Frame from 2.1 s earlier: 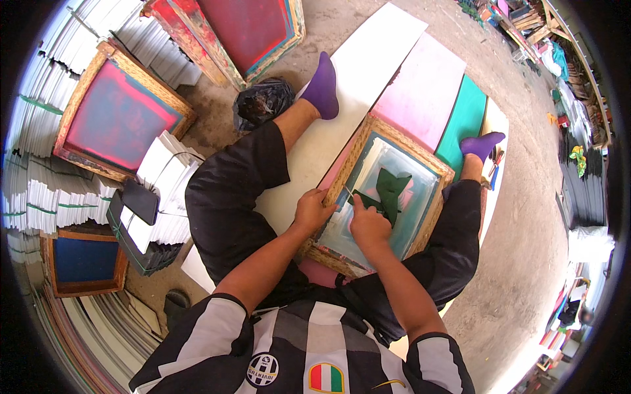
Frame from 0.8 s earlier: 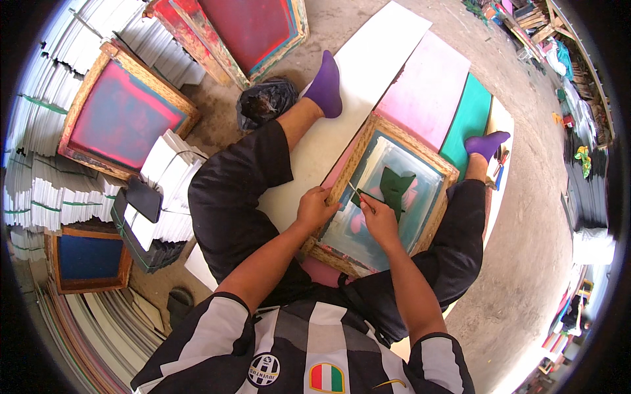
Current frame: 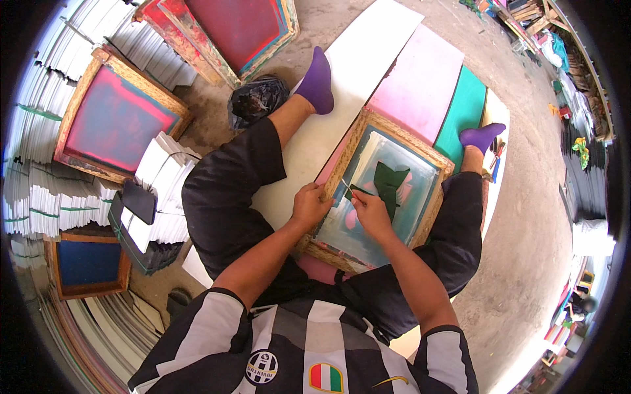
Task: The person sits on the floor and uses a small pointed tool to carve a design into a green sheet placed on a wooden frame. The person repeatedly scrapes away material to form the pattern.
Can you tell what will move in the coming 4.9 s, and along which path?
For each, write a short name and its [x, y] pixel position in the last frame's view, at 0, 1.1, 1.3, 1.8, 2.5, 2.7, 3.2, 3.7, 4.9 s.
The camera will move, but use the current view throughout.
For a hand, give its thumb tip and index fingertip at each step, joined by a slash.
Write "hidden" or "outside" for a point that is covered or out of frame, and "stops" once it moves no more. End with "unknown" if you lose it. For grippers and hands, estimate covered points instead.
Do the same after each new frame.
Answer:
right hand: [352, 200]/[352, 187] [357, 197]/[356, 187] [359, 189]/[354, 189] [355, 200]/[354, 192] [351, 205]/[352, 195] [349, 202]/[347, 190] [350, 200]/[348, 192] [353, 198]/[350, 191] [351, 208]/[350, 195]

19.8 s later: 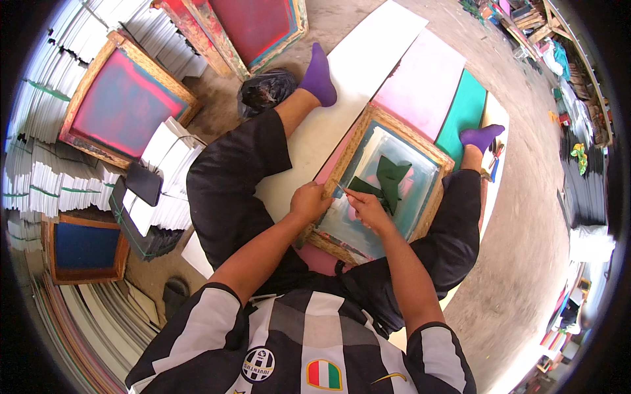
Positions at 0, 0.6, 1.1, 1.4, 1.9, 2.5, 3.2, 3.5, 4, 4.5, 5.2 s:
red-handled pointed tool: [347, 193] [356, 189] [359, 179] [359, 176] [364, 177] [387, 194] [387, 194] [387, 194] [365, 185] [355, 168] [357, 162]
wooden screen-printing frame with pale blue mesh: [379, 185] [382, 187] [387, 187] [390, 186] [393, 188] [394, 194] [391, 179] [384, 175] stops
left hand: [334, 201]/[321, 195] [332, 200]/[325, 188] [340, 192]/[335, 183] [344, 191]/[337, 182] [346, 194]/[338, 183] [342, 188]/[332, 179] [336, 170]/[323, 166] [332, 172]/[322, 166] [332, 179]/[324, 171] stops
right hand: [348, 199]/[346, 189] [353, 196]/[354, 185] [357, 191]/[358, 180] [361, 189]/[361, 178] [361, 192]/[367, 176] [427, 222]/[450, 217] [422, 217]/[435, 214] [412, 213]/[429, 210] [374, 188]/[388, 173] [361, 178]/[369, 163] [358, 168]/[356, 178]

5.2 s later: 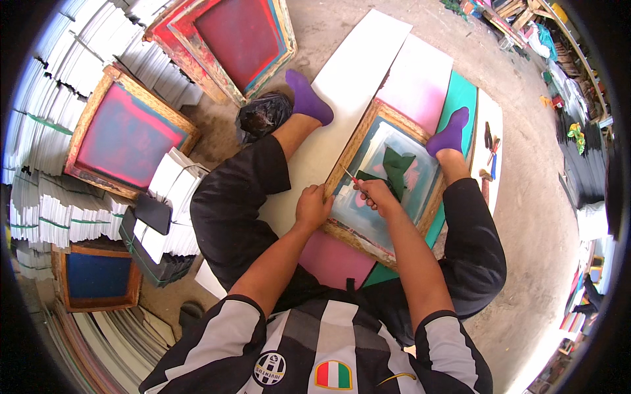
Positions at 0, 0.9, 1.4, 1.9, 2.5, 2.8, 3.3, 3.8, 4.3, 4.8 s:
red-handled pointed tool: [355, 180] [348, 159] [342, 154] [346, 164] [351, 163] [351, 165] [350, 155] [350, 160] [356, 162] [356, 164]
right hand: [359, 182]/[358, 192] [359, 208]/[356, 196] [360, 211]/[356, 194] [357, 211]/[355, 196] [355, 205]/[353, 191] [358, 202]/[353, 194] [362, 203]/[359, 191] [360, 206]/[356, 191] [359, 200]/[355, 187] [362, 196]/[356, 193]

